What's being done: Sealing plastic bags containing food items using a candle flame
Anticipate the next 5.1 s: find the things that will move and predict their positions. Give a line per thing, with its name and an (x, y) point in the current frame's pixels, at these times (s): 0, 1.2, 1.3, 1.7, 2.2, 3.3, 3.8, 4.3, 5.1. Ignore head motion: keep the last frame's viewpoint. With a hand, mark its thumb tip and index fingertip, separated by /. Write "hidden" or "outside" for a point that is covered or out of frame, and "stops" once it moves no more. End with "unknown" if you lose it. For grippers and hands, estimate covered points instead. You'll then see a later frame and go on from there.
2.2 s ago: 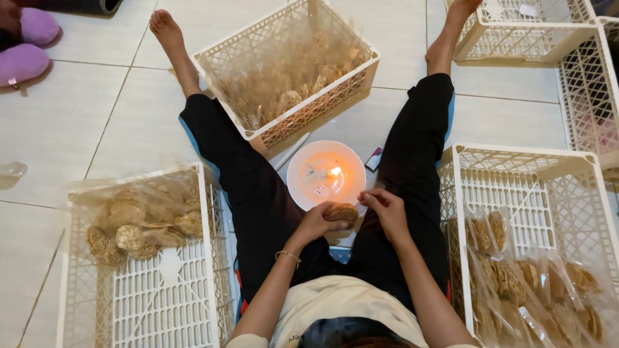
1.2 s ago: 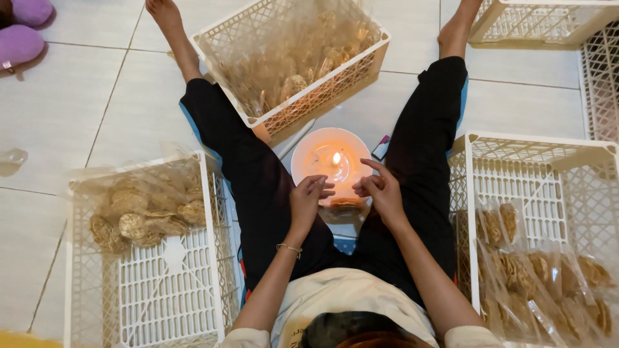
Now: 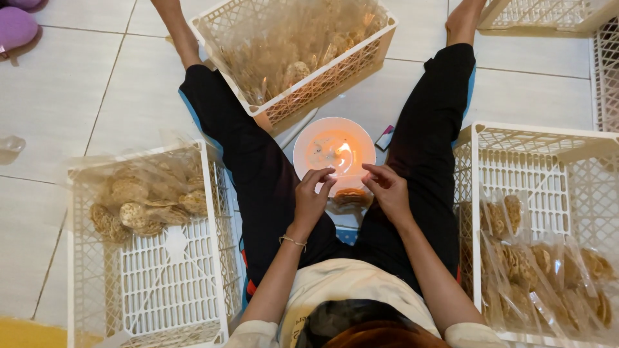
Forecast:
left hand: (336, 179)/(335, 171) (354, 176)/(353, 179) (354, 175)/(353, 179) (355, 176)/(353, 180) (358, 177)/(355, 179) stops
right hand: (362, 179)/(364, 164) (367, 173)/(367, 165) (370, 171)/(368, 165) (368, 174)/(366, 173) (368, 173)/(367, 170) (367, 172)/(366, 169) (368, 172)/(367, 172) (378, 166)/(369, 168) (364, 175)/(363, 172)

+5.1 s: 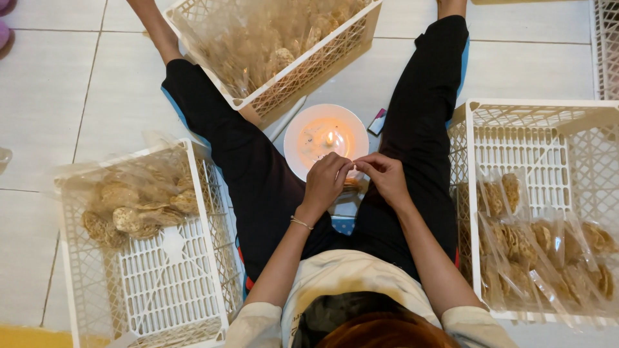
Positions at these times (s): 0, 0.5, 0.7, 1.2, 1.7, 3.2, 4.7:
clear plastic bag of round crackers: (351, 187) (352, 186) (351, 185) (350, 182) (352, 180) (360, 177) (348, 180)
left hand: (353, 164)/(350, 169) (352, 165)/(350, 169) (349, 165)/(349, 168) (342, 164)/(343, 170) (336, 166)/(337, 170) (359, 160)/(354, 162) (351, 165)/(349, 165)
right hand: (355, 163)/(354, 161) (355, 161)/(355, 161) (357, 159)/(356, 159) (365, 155)/(363, 156) (369, 153)/(368, 154) (363, 157)/(361, 158) (356, 168)/(354, 165)

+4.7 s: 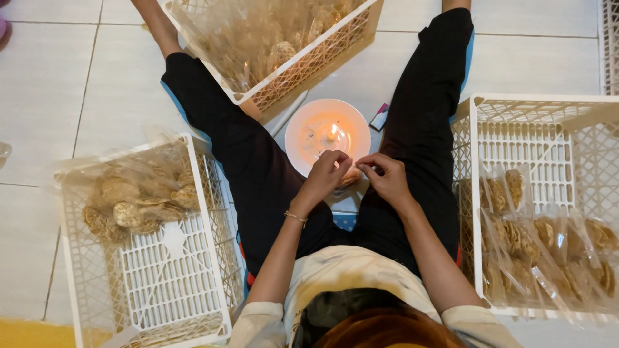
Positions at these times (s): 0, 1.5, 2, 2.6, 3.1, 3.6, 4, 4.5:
left hand: (353, 162)/(350, 162) (344, 165)/(343, 167) (340, 163)/(338, 166) (335, 162)/(333, 166) (343, 156)/(339, 154) (350, 157)/(350, 163) (344, 155)/(345, 160) (347, 155)/(344, 160)
right hand: (358, 165)/(356, 163) (359, 153)/(357, 155) (369, 146)/(368, 148) (372, 145)/(370, 147) (359, 153)/(357, 155) stops

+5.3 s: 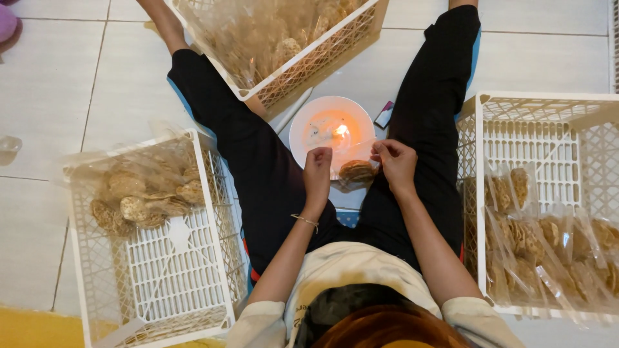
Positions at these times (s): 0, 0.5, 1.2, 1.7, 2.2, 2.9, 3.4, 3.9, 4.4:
clear plastic bag of round crackers: (355, 170) (353, 171) (340, 178) stops
left hand: (328, 150)/(326, 150) (328, 155)/(329, 158) (307, 154)/(308, 159) (301, 152)/(304, 156) stops
right hand: (376, 144)/(373, 144) (369, 143)/(367, 144) (339, 141)/(341, 144) (337, 140)/(337, 144) (337, 139)/(337, 142) (337, 138)/(336, 141) stops

